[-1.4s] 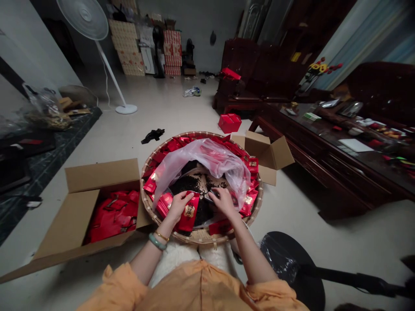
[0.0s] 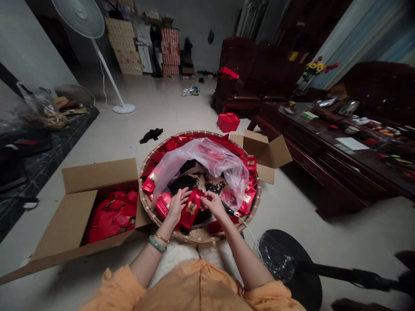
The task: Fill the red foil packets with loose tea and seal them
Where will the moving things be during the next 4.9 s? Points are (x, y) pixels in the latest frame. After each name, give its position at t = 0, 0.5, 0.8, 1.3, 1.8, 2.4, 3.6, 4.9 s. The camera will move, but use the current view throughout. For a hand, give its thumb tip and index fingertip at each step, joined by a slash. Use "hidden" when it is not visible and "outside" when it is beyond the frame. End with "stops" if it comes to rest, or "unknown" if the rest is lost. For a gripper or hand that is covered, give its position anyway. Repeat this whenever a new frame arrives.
red foil tea packet: (192, 208) (232, 147) hidden hidden hidden hidden hidden hidden
red foil tea packet: (164, 205) (164, 205) (174, 213) (173, 213) (176, 212) (183, 212) (189, 208) (193, 202)
left hand: (182, 189)/(189, 189) (177, 191)/(179, 189) (172, 205)/(171, 194) (167, 202)/(168, 191) (180, 198)/(181, 195) (186, 199)/(186, 197) (188, 201)/(189, 193) (187, 202)/(194, 195)
right hand: (200, 197)/(204, 198) (241, 159)/(236, 157) (203, 182)/(199, 181) (182, 219)/(181, 208) (186, 203)/(187, 194) (195, 198)/(194, 185) (200, 197)/(197, 186) (199, 198)/(196, 191)

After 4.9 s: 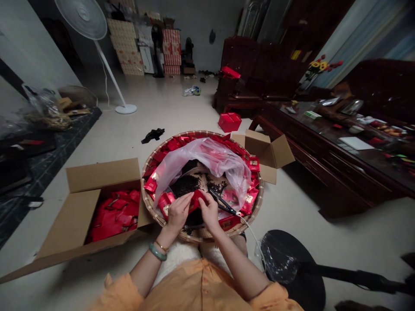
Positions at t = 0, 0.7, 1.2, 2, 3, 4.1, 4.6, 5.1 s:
red foil tea packet: (195, 202) (191, 212) (192, 213) (195, 204) (196, 205) (191, 211) (194, 205) (196, 203)
left hand: (189, 201)/(196, 195) (192, 200)/(194, 194) (192, 197)/(191, 191) (194, 196)/(195, 193) (196, 199)/(197, 200) (193, 196)/(195, 195) (195, 197)/(197, 199) (197, 198)/(199, 200)
right hand: (201, 198)/(198, 191) (201, 199)/(197, 189) (201, 201)/(197, 190) (203, 197)/(198, 192) (203, 199)/(199, 194) (201, 199)/(199, 191) (196, 201)/(196, 203) (194, 208)/(191, 204)

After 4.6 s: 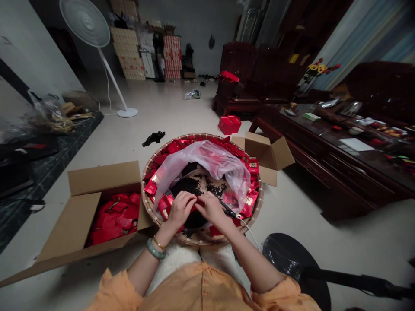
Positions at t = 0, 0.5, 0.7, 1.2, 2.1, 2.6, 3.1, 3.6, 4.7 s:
red foil tea packet: (194, 207) (195, 205) (194, 201) (193, 198) (193, 203) (193, 199) (194, 202) (185, 197) (184, 196)
left hand: (194, 199)/(197, 201) (196, 200)/(198, 202) (188, 195)/(188, 191) (181, 190)/(186, 192) (181, 190)/(186, 192) (191, 206)/(198, 192) (192, 207)/(198, 194) (187, 200)/(187, 187) (187, 198)/(184, 188)
right hand: (195, 203)/(196, 205) (193, 210)/(190, 206) (197, 201)/(194, 200) (202, 196)/(196, 197) (205, 196)/(197, 201) (202, 191)/(192, 196) (205, 187)/(190, 199) (198, 219)/(202, 203) (208, 193)/(204, 190)

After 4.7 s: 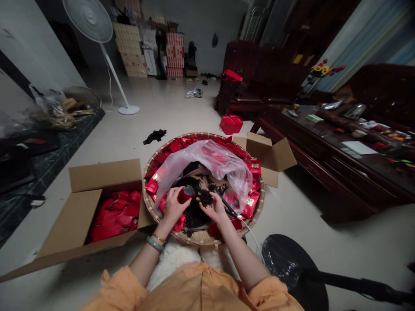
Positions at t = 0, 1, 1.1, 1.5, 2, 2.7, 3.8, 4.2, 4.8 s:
red foil tea packet: (185, 195) (187, 195) (186, 195) (181, 191) (178, 193) (187, 193) (184, 201) (186, 201) (189, 207)
left hand: (189, 198)/(185, 187) (191, 197)/(187, 186) (191, 196)/(186, 186) (182, 195)/(178, 185) (181, 195)/(176, 186) (190, 195)/(186, 185) (189, 204)/(188, 196) (192, 203)/(189, 196) (191, 192)/(191, 194)
right hand: (209, 193)/(205, 190) (209, 176)/(194, 176) (212, 175)/(198, 176) (189, 198)/(193, 178) (186, 194)/(185, 191) (194, 180)/(189, 177) (190, 202)/(185, 200) (194, 199)/(194, 181) (197, 193)/(194, 190)

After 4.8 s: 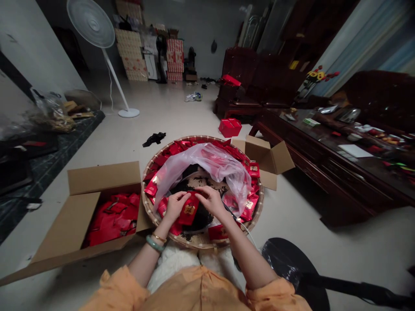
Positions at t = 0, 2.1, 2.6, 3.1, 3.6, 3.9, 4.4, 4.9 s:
red foil tea packet: (189, 209) (197, 202) (194, 207) stops
left hand: (190, 195)/(191, 197) (199, 211)/(198, 201) (197, 213)/(199, 200) (198, 212)/(195, 201) (199, 211)/(196, 199) stops
right hand: (196, 195)/(194, 192) (201, 202)/(200, 202) (197, 217)/(198, 214) (200, 208)/(196, 209) (200, 200)/(195, 201) (200, 199)/(196, 201) (208, 198)/(202, 200) (201, 198)/(197, 192)

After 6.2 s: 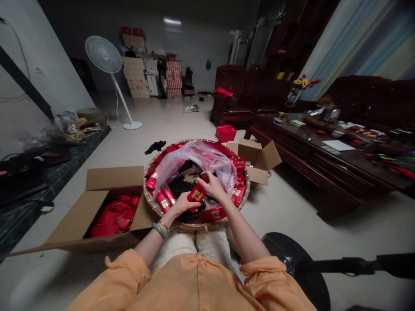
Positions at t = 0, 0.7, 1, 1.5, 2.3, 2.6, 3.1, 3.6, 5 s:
red foil tea packet: (197, 195) (210, 190) (205, 189) (188, 200) (190, 189) (190, 190) (190, 204) (191, 194) (205, 182)
left hand: (202, 205)/(199, 199) (190, 212)/(190, 208) (188, 192)/(187, 189) (197, 195)/(196, 194) (196, 198)/(195, 190) (195, 200)/(196, 187) (193, 193)/(195, 185) (192, 188)/(188, 190) (191, 180)/(195, 180)
right hand: (198, 179)/(200, 178) (214, 168)/(220, 177) (201, 173)/(210, 181) (183, 177)/(193, 185) (191, 185)/(193, 187) (190, 187)/(192, 190) (191, 188)/(191, 191) (197, 180)/(197, 177) (221, 173)/(210, 177)

